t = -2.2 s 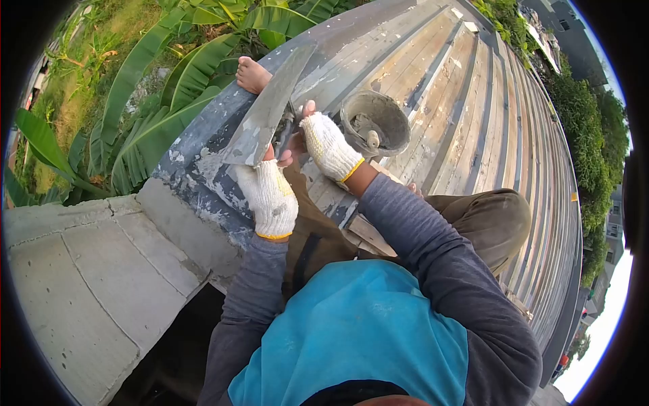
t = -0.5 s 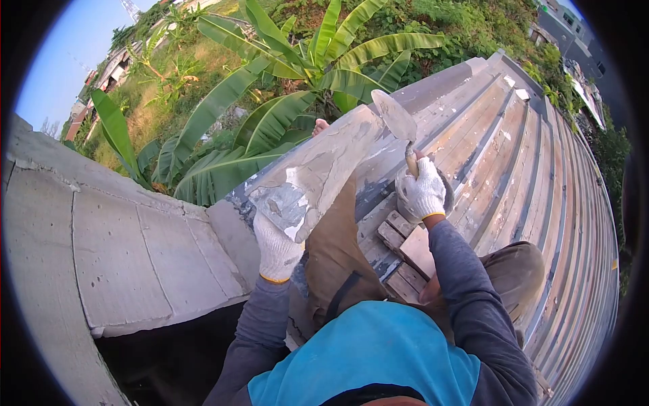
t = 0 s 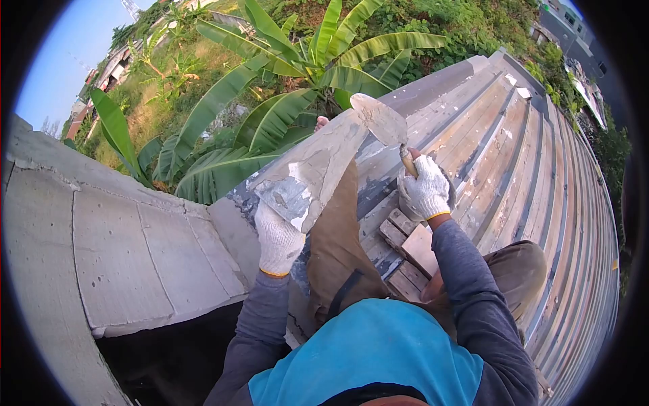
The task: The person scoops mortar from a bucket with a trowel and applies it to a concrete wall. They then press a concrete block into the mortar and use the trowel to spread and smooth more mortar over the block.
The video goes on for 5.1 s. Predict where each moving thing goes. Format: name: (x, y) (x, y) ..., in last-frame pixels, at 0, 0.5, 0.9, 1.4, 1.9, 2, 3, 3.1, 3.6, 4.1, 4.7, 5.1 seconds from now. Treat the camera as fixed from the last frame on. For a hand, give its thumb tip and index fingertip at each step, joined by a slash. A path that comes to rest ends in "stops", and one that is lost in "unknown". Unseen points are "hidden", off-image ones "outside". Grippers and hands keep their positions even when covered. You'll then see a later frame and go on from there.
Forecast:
rounded trowel with wooden handle: (389, 132) (348, 163) (317, 191) (352, 164) (368, 160) (359, 167) (447, 170) (446, 169) (363, 165) (233, 254) (240, 258) (255, 266)
rectangular metal plastering float: (312, 171) (311, 170) (319, 149) (306, 168) (315, 169) (318, 168) (418, 193) (419, 191) stops
left hand: (307, 200)/(291, 182) (315, 181)/(304, 165) (303, 177)/(292, 161) (307, 178)/(292, 164) (312, 181)/(294, 159) (319, 175)/(305, 156) (420, 199)/(420, 195) (418, 198)/(417, 195) (265, 298)/(265, 301) (254, 306)/(260, 314) (261, 307)/(263, 311) (264, 308)/(263, 310)
right hand: (410, 171)/(410, 148) (376, 201)/(372, 174) (352, 224)/(345, 193) (377, 202)/(374, 180) (388, 200)/(390, 177) (381, 207)/(381, 182) (430, 215)/(437, 211) (427, 214)/(434, 209) (373, 221)/(377, 204) (254, 268)/(259, 263) (258, 270)/(268, 266) (275, 282)/(281, 273)

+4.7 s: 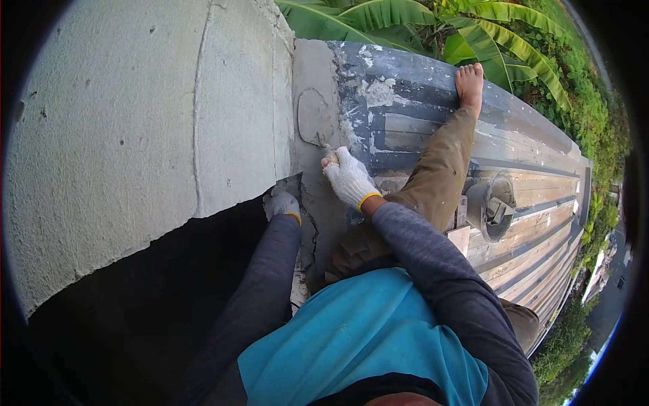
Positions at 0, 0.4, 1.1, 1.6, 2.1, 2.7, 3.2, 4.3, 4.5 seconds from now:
rounded trowel with wooden handle: (317, 132) (334, 157) (324, 136) (335, 138) (325, 129) (319, 183) (317, 128) (318, 168) (326, 177)
right hand: (326, 159)/(338, 160) (343, 191)/(352, 182) (342, 168)/(353, 159) (337, 167)/(351, 165) (324, 155)/(338, 158) (338, 213)/(348, 200) (333, 155)/(346, 150) (331, 205)/(340, 194) (335, 213)/(343, 202)

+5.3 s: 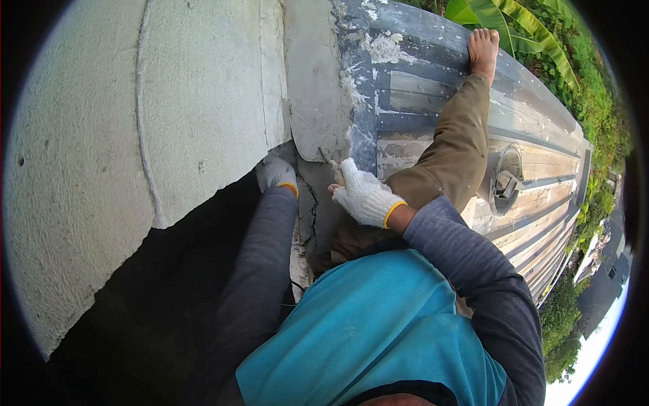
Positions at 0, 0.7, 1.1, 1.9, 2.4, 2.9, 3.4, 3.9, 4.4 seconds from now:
rounded trowel with wooden handle: (318, 144) (328, 144) (320, 110) (320, 145) (302, 70) (315, 57) (332, 53) (316, 85) (322, 103)
right hand: (334, 188)/(345, 173) (326, 188)/(341, 175) (317, 151)/(333, 143) (319, 188)/(330, 179) (309, 89)/(310, 97) (319, 91)/(323, 90) (335, 78)/(349, 76) (322, 114)/(338, 109) (322, 135)/(332, 138)

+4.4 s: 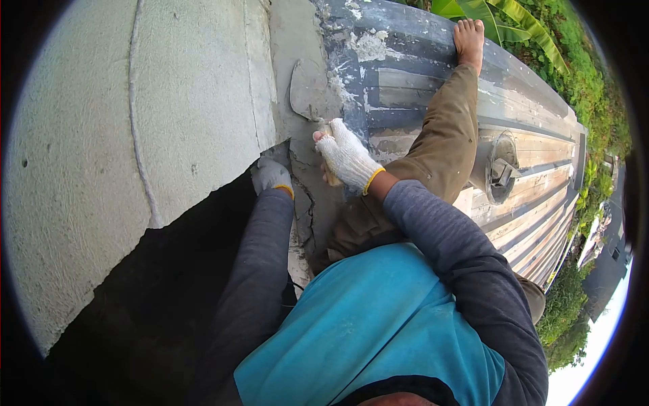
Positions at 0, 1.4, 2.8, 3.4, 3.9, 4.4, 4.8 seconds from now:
rounded trowel with wooden handle: (311, 104) (320, 148) (314, 146) (335, 135) (361, 128) (326, 82) (330, 80)
right hand: (313, 135)/(323, 138) (322, 188)/(323, 180) (321, 188)/(329, 173) (333, 177)/(343, 167) (346, 155)/(359, 153) (339, 118)/(351, 105) (338, 111)/(348, 111)

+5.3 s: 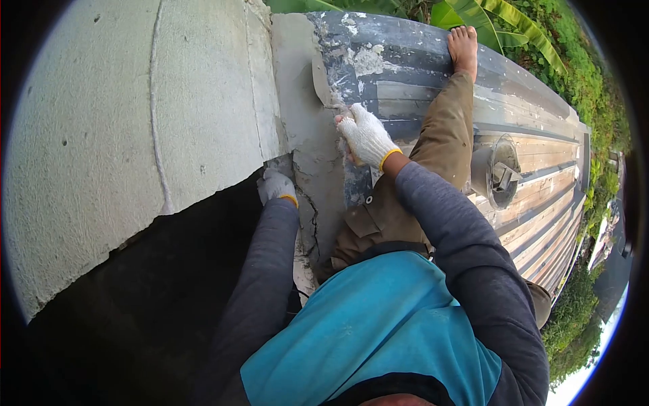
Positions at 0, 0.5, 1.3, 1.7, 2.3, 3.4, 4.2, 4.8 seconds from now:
rounded trowel with wooden handle: (326, 93) (327, 92) (384, 76) (336, 48) (332, 51) (326, 26) (314, 55) (359, 16)
right hand: (337, 116)/(343, 121) (340, 118)/(350, 116) (342, 79)/(351, 83) (325, 60)/(335, 60) (332, 66)/(335, 69) (337, 29)/(328, 34) (332, 62)/(321, 67) (365, 38)/(367, 39)

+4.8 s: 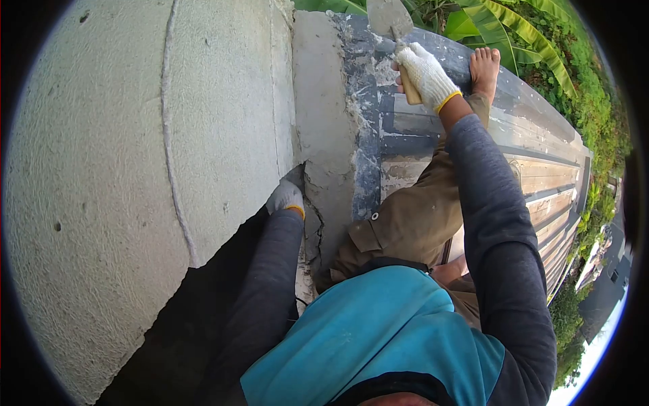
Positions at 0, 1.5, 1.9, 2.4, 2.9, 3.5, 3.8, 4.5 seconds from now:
rounded trowel with wooden handle: (392, 28) (393, 102) (390, 107) (386, 140) (382, 144) (387, 108) (405, 43) (554, 89)
left hand: (280, 177)/(279, 183) (279, 175)/(278, 176) (276, 177)/(276, 179) (281, 175)/(280, 177) (280, 174)/(279, 181) (281, 173)/(281, 182) (282, 175)/(282, 184) (469, 63)/(466, 59)
right hand: (396, 53)/(396, 53) (420, 104)/(427, 93) (417, 104)/(423, 94) (416, 132)/(422, 118) (409, 127)/(416, 114) (419, 108)/(423, 97) (423, 57)/(431, 53) (541, 113)/(544, 114)

